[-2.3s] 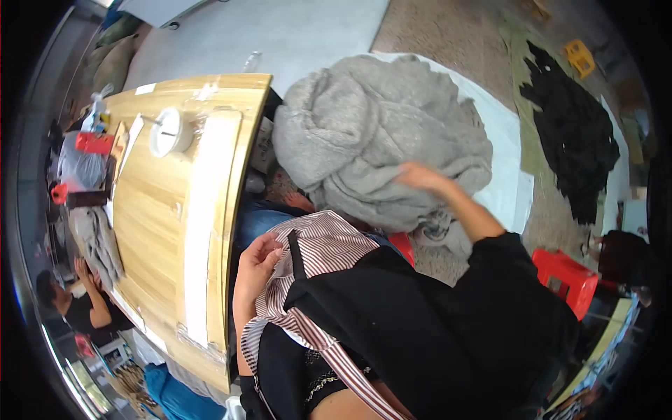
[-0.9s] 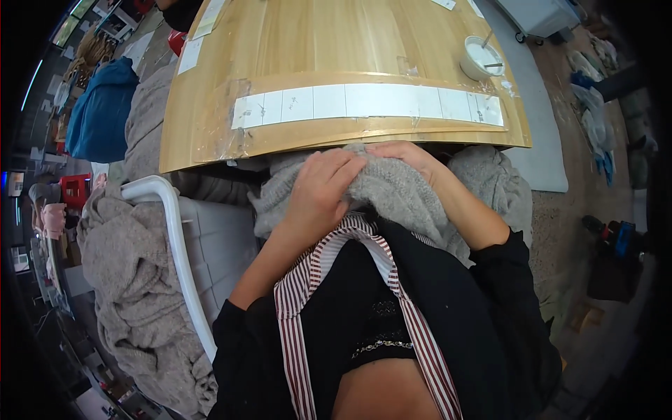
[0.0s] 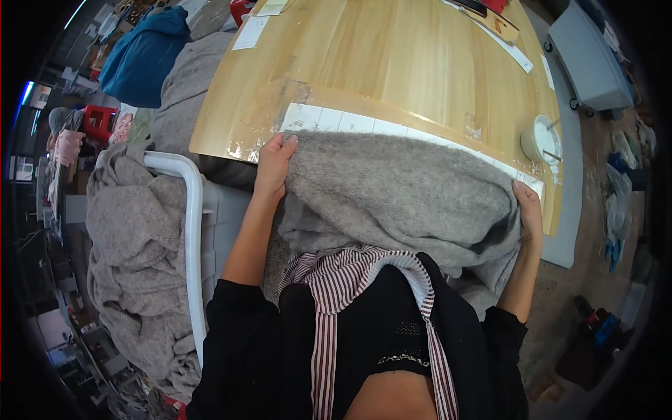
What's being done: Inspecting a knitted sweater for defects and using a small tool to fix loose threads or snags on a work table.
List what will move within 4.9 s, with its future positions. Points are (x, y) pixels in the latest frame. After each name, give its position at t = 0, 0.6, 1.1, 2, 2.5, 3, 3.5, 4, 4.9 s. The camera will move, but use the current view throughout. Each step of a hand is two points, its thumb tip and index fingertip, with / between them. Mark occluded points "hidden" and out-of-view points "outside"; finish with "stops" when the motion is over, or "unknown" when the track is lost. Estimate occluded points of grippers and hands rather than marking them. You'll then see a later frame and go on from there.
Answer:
grey knitted sweater: (404, 194) (407, 188) (405, 192) (414, 193) (396, 187) (393, 185) (382, 184) (378, 180) (393, 184)
thin metal tool: (552, 156) (552, 156) (551, 158) (567, 165) (431, 141) (427, 137) (397, 128) (373, 119) (473, 123)
left hand: (298, 136)/(304, 131) (299, 125)/(289, 115) (385, 197)/(388, 162) (404, 196)/(408, 164) (413, 201)/(419, 170) (414, 202)/(421, 171) (415, 202)/(421, 169) (416, 202)/(421, 172) (371, 194)/(375, 175)
right hand: (514, 183)/(507, 181) (543, 174)/(548, 177) (550, 157)/(556, 150) (582, 174)/(574, 171) (449, 135)/(439, 137) (442, 127)/(435, 132) (413, 115)/(407, 122) (387, 106)/(380, 113) (501, 124)/(490, 123)

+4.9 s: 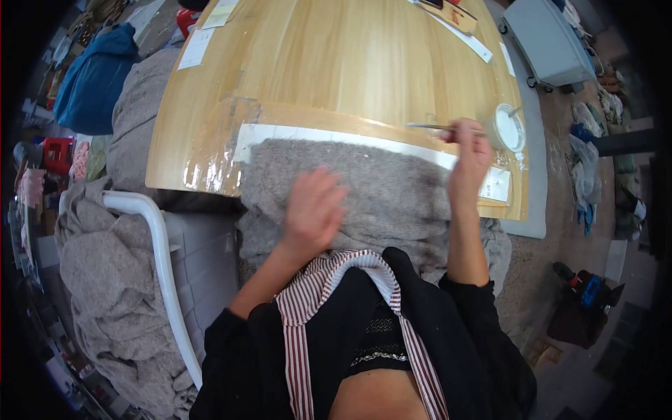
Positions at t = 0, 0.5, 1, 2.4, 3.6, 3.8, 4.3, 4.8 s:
grey knitted sweater: (357, 197) (361, 199) (348, 204) (381, 69) (386, 90) (383, 93) (383, 93) (378, 90)
thin metal tool: (436, 127) (528, 148) (528, 148) (528, 148) (528, 148) (528, 148) (533, 137) (426, 148)
left hand: (335, 210)/(337, 192) (251, 214)/(253, 206) (270, 235)/(263, 227) (265, 83)/(254, 84) (257, 131)/(251, 136) (242, 127)/(243, 132) (323, 180)/(319, 170) (408, 210)/(409, 168)
right hand: (465, 125)/(453, 125) (536, 163)/(544, 161) (431, 197)/(433, 173) (435, 62)/(421, 43) (482, 170)/(489, 162) (528, 150)/(537, 149) (544, 135)/(541, 132) (456, 140)/(444, 139)

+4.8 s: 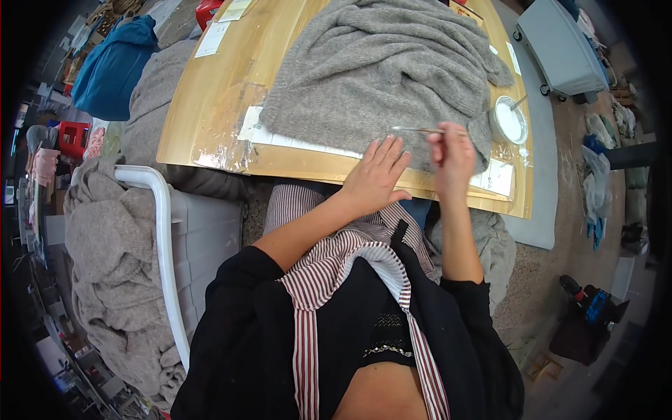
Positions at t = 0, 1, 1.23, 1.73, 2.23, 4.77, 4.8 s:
thin metal tool: (420, 130) (348, 125) (351, 115) (310, 119) (520, 117) (519, 132) (519, 132)
left hand: (406, 197)/(407, 155) (407, 200)/(412, 161) (404, 193)/(412, 161) (406, 186)/(410, 158) (381, 43)/(376, 16) (448, 244)/(465, 226) (458, 252)/(477, 231)
right hand: (452, 126)/(441, 125) (358, 112)/(353, 118) (369, 100)/(362, 107) (319, 102)/(318, 108) (540, 133)/(532, 129) (564, 238)/(561, 228) (570, 231)/(568, 220)

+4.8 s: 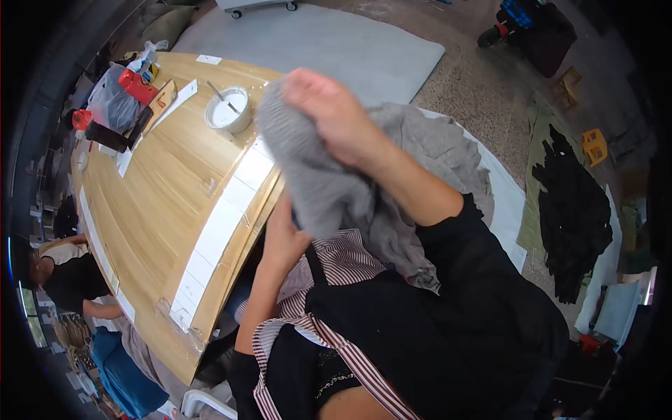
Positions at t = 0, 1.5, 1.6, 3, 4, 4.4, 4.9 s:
grey knitted sweater: (336, 178) (253, 294) (254, 302) (238, 297) (248, 270) (232, 272) (229, 278)
left hand: (314, 218)/(301, 189) (176, 373)/(171, 370) (185, 367)/(181, 366) (187, 332)/(189, 322) (192, 315)/(193, 322) (213, 281)/(200, 277) (251, 260)/(227, 247)
right hand: (287, 90)/(274, 92) (296, 267)/(276, 256) (290, 272)/(270, 259) (252, 211)/(251, 211) (251, 120)/(257, 110) (237, 101)/(240, 95) (243, 79)/(244, 85)

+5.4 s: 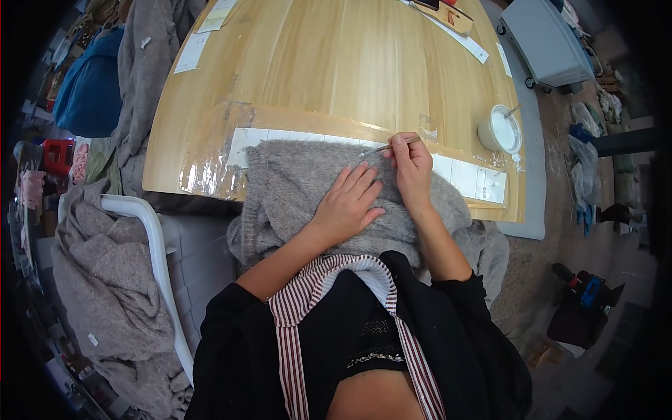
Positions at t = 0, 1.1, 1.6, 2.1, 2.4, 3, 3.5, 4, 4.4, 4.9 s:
grey knitted sweater: (352, 202) (334, 196) (328, 198) (329, 198) (333, 198) (341, 195) (393, 218) (450, 145) (360, 57) (375, 49)
thin metal tool: (382, 148) (349, 131) (310, 134) (308, 133) (390, 135) (520, 153) stops
left hand: (381, 213)/(380, 185) (381, 214)/(383, 184) (382, 212)/(382, 188) (382, 213)/(383, 187) (350, 209)/(349, 197) (258, 232)/(252, 233) (324, 247)/(317, 223) (385, 120)/(400, 126) (283, 3)/(302, 7) (227, 41)/(246, 40)
right hand: (399, 137)/(392, 142) (358, 119)/(353, 126) (317, 115)/(313, 123) (317, 113)/(316, 119) (526, 134)/(518, 132) (523, 168)/(532, 163) (332, 227)/(321, 217) outside (349, 52)/(363, 2) (401, 79)/(387, 64)

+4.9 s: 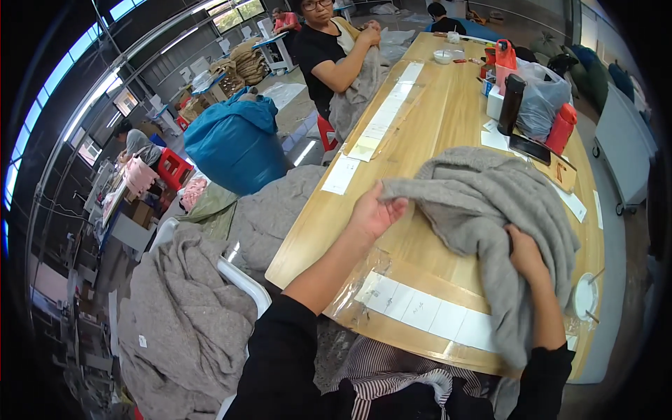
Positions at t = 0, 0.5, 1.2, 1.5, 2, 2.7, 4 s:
grey knitted sweater: (499, 226) (498, 212) (494, 209) (493, 208) (492, 208) (494, 206) (505, 238)
left hand: (379, 183)/(395, 188) (393, 217)/(393, 218) (395, 219)/(395, 218) (394, 218)/(394, 217) (396, 218)/(395, 218) (395, 221)/(397, 210) (378, 234)/(380, 228)
right hand: (513, 249)/(504, 234) (511, 242)/(505, 233) (491, 242)/(498, 223) (492, 243)/(498, 224) (490, 243)/(495, 223) (491, 231)/(492, 215) (560, 255)/(560, 235)

